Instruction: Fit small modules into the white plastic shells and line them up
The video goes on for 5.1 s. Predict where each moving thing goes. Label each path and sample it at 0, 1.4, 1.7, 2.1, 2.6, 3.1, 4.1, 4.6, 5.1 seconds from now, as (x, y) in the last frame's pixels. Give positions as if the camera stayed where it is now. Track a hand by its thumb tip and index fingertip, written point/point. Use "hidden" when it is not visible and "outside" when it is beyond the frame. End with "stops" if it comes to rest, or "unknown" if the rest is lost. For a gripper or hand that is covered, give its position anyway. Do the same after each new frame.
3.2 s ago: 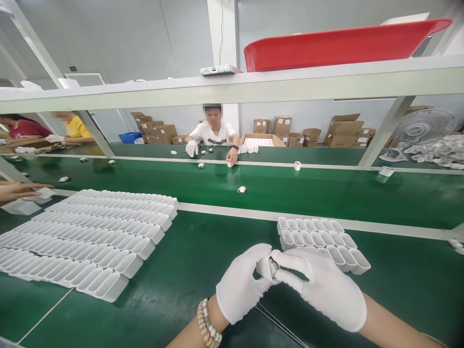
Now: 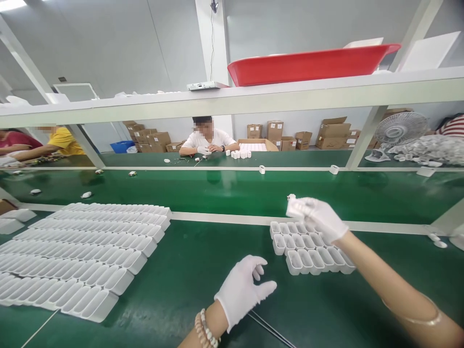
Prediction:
white plastic shell: (296, 208) (349, 210) (349, 210) (349, 210) (349, 210) (349, 210) (349, 210) (349, 210) hidden
white plastic shell: (279, 245) (258, 262) (259, 264) (257, 268) (256, 267) (256, 266) (267, 271) (268, 294) (279, 251)
small white module: (291, 196) (303, 195) (295, 214) (275, 262) (275, 267) (275, 268) (278, 270) hidden hidden
left hand: (273, 285)/(268, 265) (263, 271)/(258, 256) (263, 272)/(261, 250) (268, 275)/(265, 254) (265, 274)/(264, 254) (265, 275)/(266, 256) (272, 286)/(268, 258) (283, 315)/(268, 298) (251, 251)/(240, 230)
right hand: (293, 203)/(293, 207) (298, 196)/(297, 190) unknown

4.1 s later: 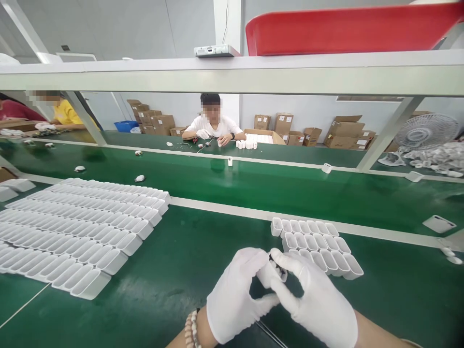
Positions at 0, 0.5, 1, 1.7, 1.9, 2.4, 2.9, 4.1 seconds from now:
white plastic shell: (270, 275) (267, 294) (329, 265) (420, 221) stops
left hand: (270, 288)/(271, 259) (279, 318)/(265, 299) (251, 247)/(240, 224) (239, 233)/(235, 224) (241, 235)/(237, 226) (243, 237)/(240, 228) (249, 243)/(246, 235) (251, 246)/(249, 238)
right hand: (271, 271)/(266, 260) (270, 326)/(267, 301) unknown

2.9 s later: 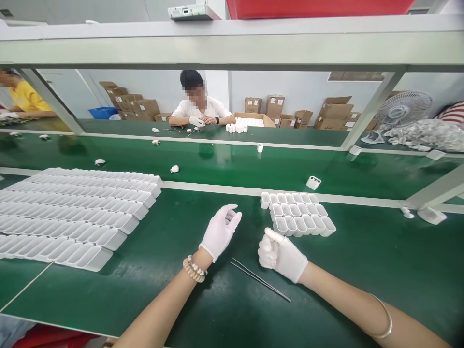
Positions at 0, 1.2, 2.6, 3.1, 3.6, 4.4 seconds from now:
left hand: (239, 213)/(237, 208) (241, 216)/(240, 210) (244, 221)/(243, 218) (244, 224)/(242, 218) (266, 212)/(261, 227) (246, 186)/(243, 204)
right hand: (264, 229)/(269, 252) (274, 218)/(286, 251) (252, 252)/(277, 271) (245, 271)/(272, 278) (250, 289)/(261, 295) (245, 286)/(263, 292)

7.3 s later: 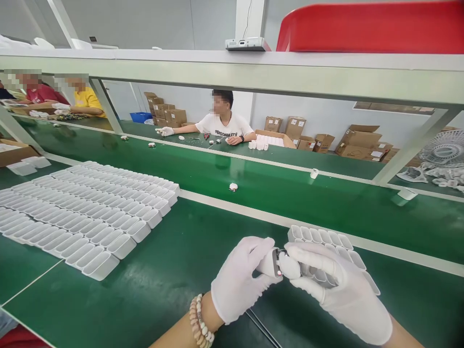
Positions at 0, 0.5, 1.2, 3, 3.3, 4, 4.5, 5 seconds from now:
white plastic shell: (270, 264) (268, 263) (271, 266) hidden (409, 238) stops
small white module: (289, 266) (286, 267) (277, 269) hidden hidden hidden hidden hidden
white plastic shell: hidden hidden hidden (306, 270) (298, 280) (263, 251) (267, 257) (265, 258)
small white module: (233, 187) (233, 187) (233, 187) (233, 187) (315, 205) (312, 205) (293, 266) (288, 265)
left hand: (273, 271)/(276, 242) (274, 270)/(277, 247) (278, 276)/(276, 252) (316, 286)/(306, 262) (308, 301)/(297, 278) (272, 265)/(266, 239) (271, 265)/(272, 238) (272, 268)/(272, 236)
right hand: (298, 272)/(288, 254) (294, 272)/(281, 261) (268, 327)/(268, 248) (317, 206)/(320, 201) (294, 199)/(294, 196) (292, 205)/(292, 195) (297, 264)/(286, 247) (293, 268)/(284, 257)

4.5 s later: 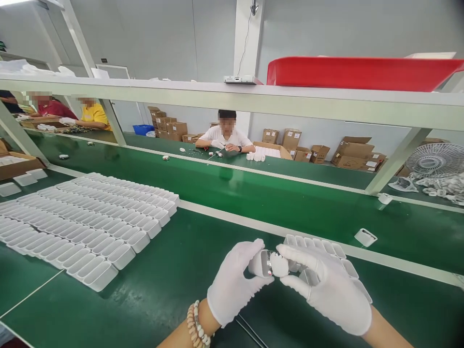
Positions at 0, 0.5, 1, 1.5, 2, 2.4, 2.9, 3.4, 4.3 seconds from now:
white plastic shell: (261, 264) (260, 265) (264, 270) (256, 273) (270, 291) (270, 287) (272, 298) stops
small white module: (278, 265) (274, 265) (269, 268) (271, 280) (272, 291) (274, 289) (280, 293) (278, 298) (276, 299)
left hand: (265, 272)/(265, 245) (267, 276)/(265, 243) (267, 279)/(266, 247) (257, 280)/(262, 256) (276, 292)/(268, 270) (265, 287)/(267, 266) (274, 300)/(275, 270) (267, 291)/(269, 258) (265, 288)/(272, 261)
right hand: (288, 270)/(278, 253) (285, 274)/(277, 264) (277, 274)/(270, 270) (256, 300)/(257, 255) (271, 305)/(265, 279) (281, 297)/(267, 274) (282, 299)/(266, 291) (283, 300)/(273, 276) (281, 305)/(270, 283)

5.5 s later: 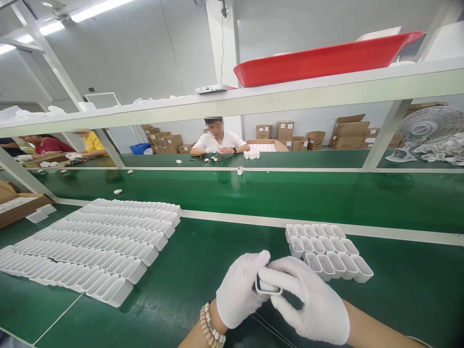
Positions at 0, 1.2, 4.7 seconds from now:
white plastic shell: (268, 285) (307, 211) hidden
left hand: (269, 279)/(268, 254) (244, 237)/(258, 244) unknown
right hand: (278, 290)/(259, 279) (314, 202)/(312, 204) unknown

